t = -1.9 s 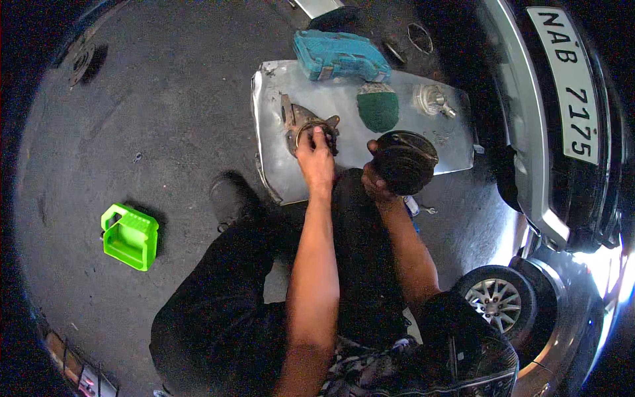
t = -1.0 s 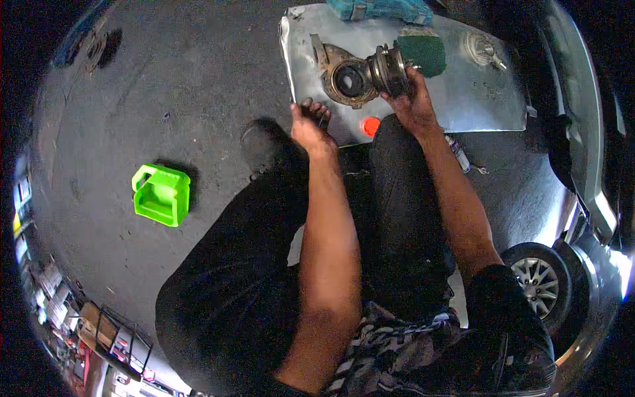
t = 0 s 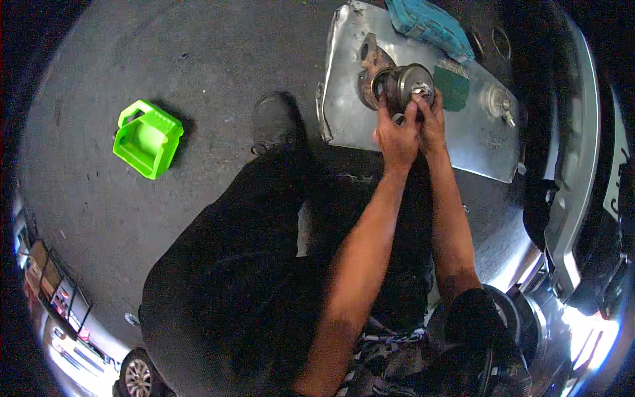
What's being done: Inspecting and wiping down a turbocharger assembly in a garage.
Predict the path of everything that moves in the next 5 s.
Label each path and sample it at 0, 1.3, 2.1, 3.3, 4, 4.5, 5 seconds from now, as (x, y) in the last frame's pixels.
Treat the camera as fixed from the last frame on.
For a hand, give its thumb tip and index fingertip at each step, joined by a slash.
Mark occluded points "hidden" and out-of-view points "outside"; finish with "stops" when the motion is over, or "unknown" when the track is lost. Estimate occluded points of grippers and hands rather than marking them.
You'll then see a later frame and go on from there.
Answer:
turbocharger core with silver impeller: (408, 88) (402, 88) (400, 89) (443, 108) (425, 104) (403, 89) (405, 89)
left hand: (412, 103)/(393, 91) (407, 105)/(387, 97) (399, 100)/(379, 101) (427, 109)/(418, 108) (338, 88)/(335, 95) (394, 106)/(385, 108) (399, 107)/(384, 104)
right hand: (412, 95)/(424, 84) (415, 84)/(416, 82) (407, 84)/(416, 80) (460, 108)/(448, 102) (446, 103)/(437, 98) (419, 85)/(424, 83) (417, 83)/(425, 78)

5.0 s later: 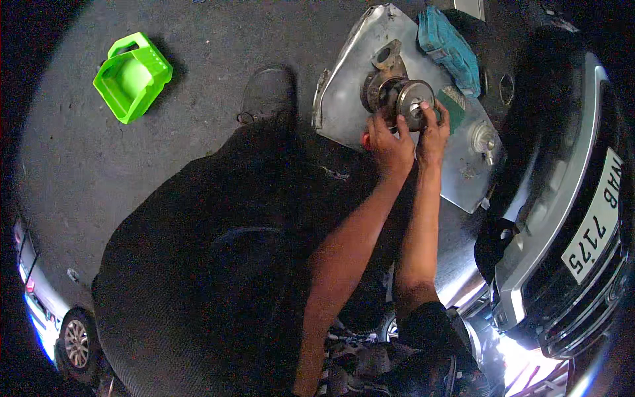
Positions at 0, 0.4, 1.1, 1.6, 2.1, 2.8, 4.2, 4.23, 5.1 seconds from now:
right hand: (425, 102)/(431, 99) (420, 100)/(429, 99) (416, 99)/(425, 98) (415, 99)/(428, 99) (415, 101)/(427, 99) (420, 104)/(429, 97) (412, 102)/(427, 99) stops

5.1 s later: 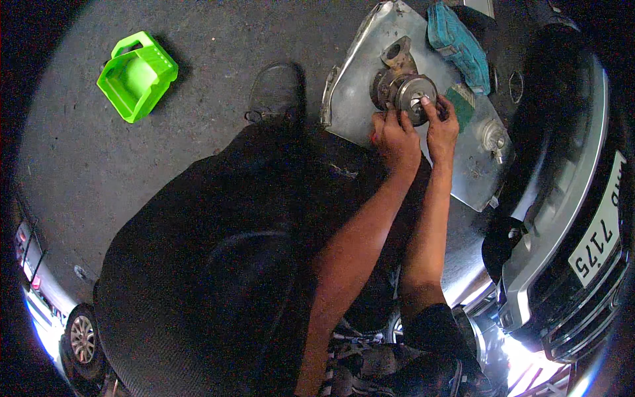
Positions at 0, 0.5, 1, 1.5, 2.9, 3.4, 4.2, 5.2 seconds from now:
left hand: (404, 115)/(393, 108) (402, 112)/(393, 108) (401, 114)/(392, 106) (381, 108)/(371, 101) (395, 101)/(382, 83) (397, 103)/(385, 83) (396, 105)/(382, 86) (397, 106)/(382, 87)
right hand: (423, 99)/(435, 97) (422, 98)/(435, 95) (421, 98)/(435, 96) (402, 99)/(430, 70) (407, 115)/(410, 67) (408, 118)/(411, 69) stops

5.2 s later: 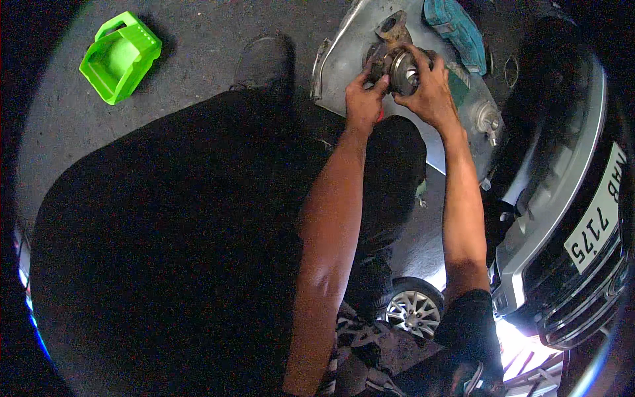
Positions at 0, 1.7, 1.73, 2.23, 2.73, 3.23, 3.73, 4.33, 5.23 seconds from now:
turbocharger core with silver impeller: (407, 72) (408, 74) (407, 73) (394, 77) (369, 77) (346, 64) (347, 63) (380, 72) (414, 69)
rusty cast-iron turbine housing: (383, 55) (384, 53) (382, 52) (380, 50) (373, 50) (360, 42) (361, 40) (375, 44) (391, 50)
left hand: (391, 80)/(375, 61) (388, 70)/(374, 50) (389, 70)/(375, 50) (375, 33)/(364, 46) (369, 25)/(366, 46) (327, 25)/(334, 31) (330, 25)/(334, 30) (369, 28)/(362, 45) (378, 66)/(376, 63)
right hand: (401, 94)/(409, 45) (401, 97)/(410, 47) (400, 96)/(410, 46) (432, 80)/(412, 76) (404, 83)/(388, 73) (351, 78)/(394, 67) (353, 77)/(396, 66) (407, 70)/(405, 65) (394, 71)/(432, 42)

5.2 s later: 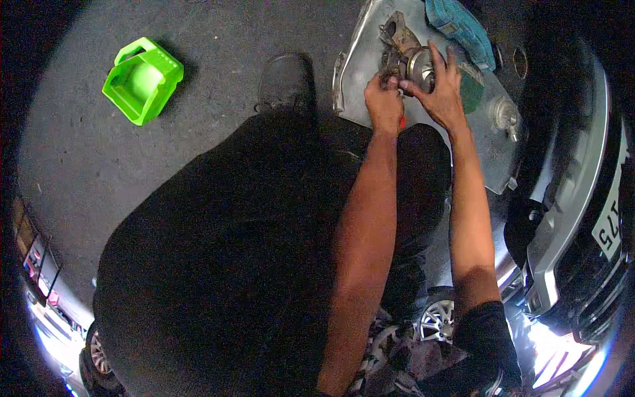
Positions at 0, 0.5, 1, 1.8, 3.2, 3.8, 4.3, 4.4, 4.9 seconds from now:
rusty cast-iron turbine housing: (397, 54) (393, 50) (387, 49) (390, 51) (394, 52) (391, 56) (381, 59) (386, 56) (391, 61)
left hand: (387, 72)/(385, 69) (401, 79)/(388, 59) (397, 82)/(384, 62) (401, 77)/(384, 60) (404, 85)/(385, 63) (405, 89)/(381, 61) (401, 84)/(382, 61) (401, 78)/(386, 62) (403, 55)/(392, 52)
right hand: (403, 74)/(434, 39) (400, 76)/(414, 35) (401, 77)/(414, 35) (403, 77)/(416, 36) (409, 70)/(421, 38) (426, 44)/(429, 44) (447, 68)/(435, 63) (450, 75)/(437, 70) (435, 61)/(430, 58)

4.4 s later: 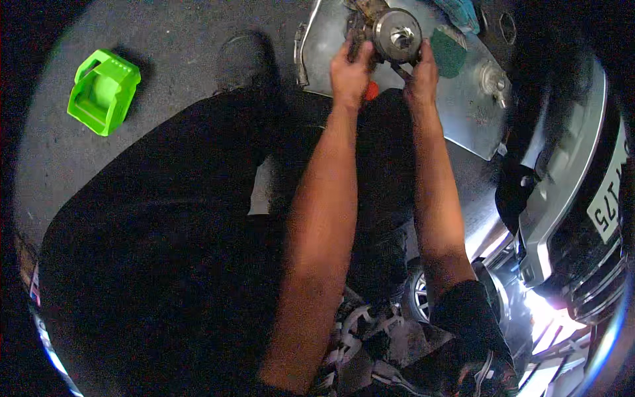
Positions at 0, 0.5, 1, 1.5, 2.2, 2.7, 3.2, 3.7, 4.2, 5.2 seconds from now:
turbocharger core with silver impeller: (397, 36) (399, 29) (396, 14) (402, 15) (405, 3) (408, 4) (406, 4) (406, 4) (402, 4) (405, 9)
rusty cast-iron turbine housing: (364, 27) (370, 32) (371, 17) (380, 18) stops
left hand: (381, 48)/(365, 33) (381, 24)/(370, 22) (384, 14)/(366, 12) (395, 35)/(372, 13) (395, 34)/(364, 5) (403, 28)/(378, 10) (403, 29)/(381, 13) (412, 27)/(376, 7) stops
right hand: (434, 44)/(422, 40) (419, 30)/(413, 27) outside outside outside (397, 4)/outside (398, 7)/outside outside (396, 0)/outside outside

